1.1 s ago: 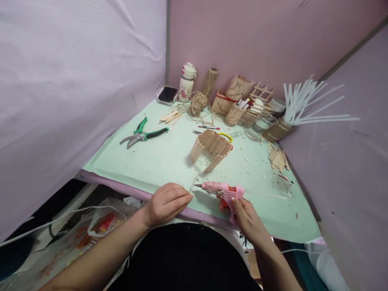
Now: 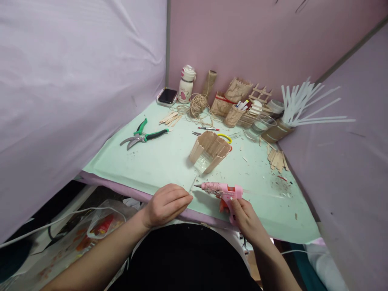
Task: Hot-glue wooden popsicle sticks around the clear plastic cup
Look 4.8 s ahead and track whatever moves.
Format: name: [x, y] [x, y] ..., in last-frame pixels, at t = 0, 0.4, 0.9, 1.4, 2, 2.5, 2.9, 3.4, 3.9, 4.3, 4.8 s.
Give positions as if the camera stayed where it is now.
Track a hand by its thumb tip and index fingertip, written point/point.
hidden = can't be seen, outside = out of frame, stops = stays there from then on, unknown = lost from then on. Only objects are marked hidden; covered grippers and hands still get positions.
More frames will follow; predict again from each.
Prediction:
pink hot glue gun: [227, 192] [227, 192] [228, 191] [228, 188] [227, 186] [228, 184] [227, 184] [228, 192] [224, 194] [223, 195] [226, 189]
left hand: [188, 203]/[194, 199] [187, 203]/[195, 199] [187, 203]/[194, 199] [187, 203]/[194, 199] [187, 203]/[195, 199] [187, 203]/[195, 199] [187, 203]/[194, 199] [183, 193]/[188, 190] stops
right hand: [228, 194]/[222, 210] [228, 194]/[222, 211] [227, 193]/[222, 209] [227, 188]/[222, 205] [227, 187]/[222, 203] [227, 185]/[222, 201] [226, 184]/[221, 200] [228, 193]/[220, 207] [224, 196]/[216, 212] [223, 196]/[215, 212] [225, 192]/[219, 206]

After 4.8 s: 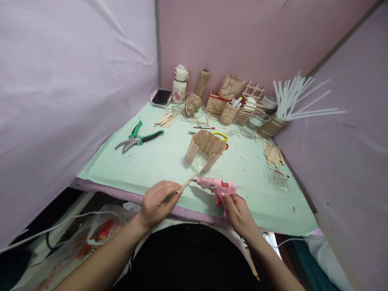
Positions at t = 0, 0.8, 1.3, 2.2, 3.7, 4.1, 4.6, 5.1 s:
pink hot glue gun: [222, 188] [222, 185] [222, 184] [260, 194] [262, 196] stops
wooden popsicle stick: [185, 185] [185, 184] [185, 184] [189, 180] [196, 160] stops
left hand: [179, 191]/[183, 188] [179, 191]/[182, 188] [178, 191]/[182, 189] [182, 182]/[186, 178] [188, 151]/[191, 152] stops
right hand: [222, 190]/[217, 205] [222, 187]/[219, 202] [220, 187]/[219, 201] [246, 190]/[249, 183] [203, 155]/[203, 156] stops

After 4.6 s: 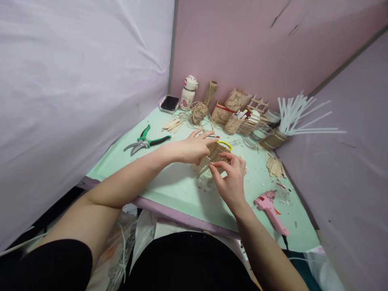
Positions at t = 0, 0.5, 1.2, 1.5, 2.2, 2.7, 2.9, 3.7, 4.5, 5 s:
left hand: [196, 159]/[199, 161] [196, 160]/[199, 161] [197, 160]/[198, 161] [196, 161]/[198, 161] [197, 161]/[198, 161] [197, 161]/[200, 162] [197, 161]/[199, 161] [200, 165]/[205, 163] [204, 164]/[206, 166] [209, 162]/[210, 159]
right hand: [211, 165]/[210, 166] [212, 163]/[211, 165] [214, 160]/[213, 161] [213, 160]/[213, 162] [213, 160]/[213, 161] [212, 160]/[212, 161] [212, 160]/[212, 161] [210, 168]/[216, 155] [212, 165]/[213, 162] [212, 165]/[212, 162]

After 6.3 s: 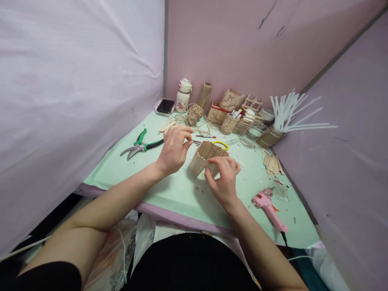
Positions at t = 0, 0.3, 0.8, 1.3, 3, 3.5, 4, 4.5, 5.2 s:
wooden popsicle stick: [201, 169] [200, 169] [200, 169] [201, 169] [206, 160] [205, 162] stops
left hand: [191, 140]/[191, 142] [187, 137]/[181, 144] [202, 145]/[202, 145] [203, 161]/[200, 163] [205, 156]/[200, 160] [205, 162]/[202, 161] [206, 164]/[202, 163] [209, 171]/[205, 166] [208, 173]/[211, 166]
right hand: [209, 166]/[208, 163] [208, 167]/[207, 163] [208, 167]/[207, 162] [210, 165]/[207, 162] [223, 167]/[222, 172] [222, 171]/[221, 176] [222, 170]/[222, 177] [221, 172]/[222, 177] [224, 170]/[224, 175]

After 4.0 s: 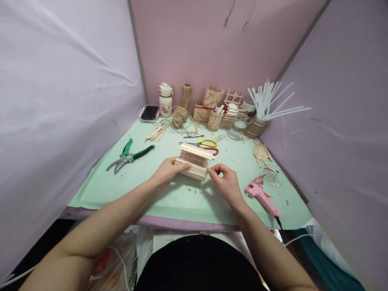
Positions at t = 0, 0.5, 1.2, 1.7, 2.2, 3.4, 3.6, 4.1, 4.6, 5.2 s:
left hand: [193, 165]/[190, 165] [196, 171]/[193, 167] [195, 174]/[198, 167] [196, 176]/[198, 169] [195, 170]/[197, 163] [187, 179]/[188, 153] [186, 178]/[186, 152] [186, 178]/[187, 155] stops
right hand: [210, 169]/[211, 175] [209, 170]/[211, 176] [211, 168]/[212, 173] [210, 168]/[212, 173] [212, 163]/[212, 169] [192, 164]/[193, 160] [193, 165]/[193, 162] [193, 168]/[191, 166] [193, 165]/[193, 162] [194, 164]/[196, 167]

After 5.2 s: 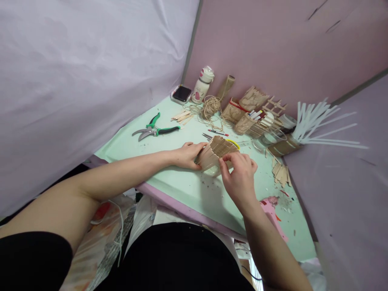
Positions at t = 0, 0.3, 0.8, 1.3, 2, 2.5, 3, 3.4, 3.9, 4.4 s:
clear plastic cup covered in popsicle sticks: [213, 155] [213, 156] [218, 153] [219, 152] [220, 152] [220, 152] [220, 153] [218, 157] stops
left hand: [202, 169]/[210, 147] [202, 169]/[211, 147] [205, 166]/[208, 146] [212, 166]/[207, 152] [211, 168]/[206, 151] [212, 168]/[207, 151] [211, 171]/[210, 147] [205, 173]/[215, 149] [208, 174]/[215, 143] [208, 174]/[215, 145]
right hand: [222, 159]/[222, 163] [222, 159]/[222, 163] [224, 173]/[230, 168] [215, 169]/[219, 169] [216, 172]/[220, 169] [216, 171]/[220, 169] [224, 171]/[227, 168] [231, 166]/[235, 159] [222, 163]/[223, 163] [219, 165]/[221, 163]

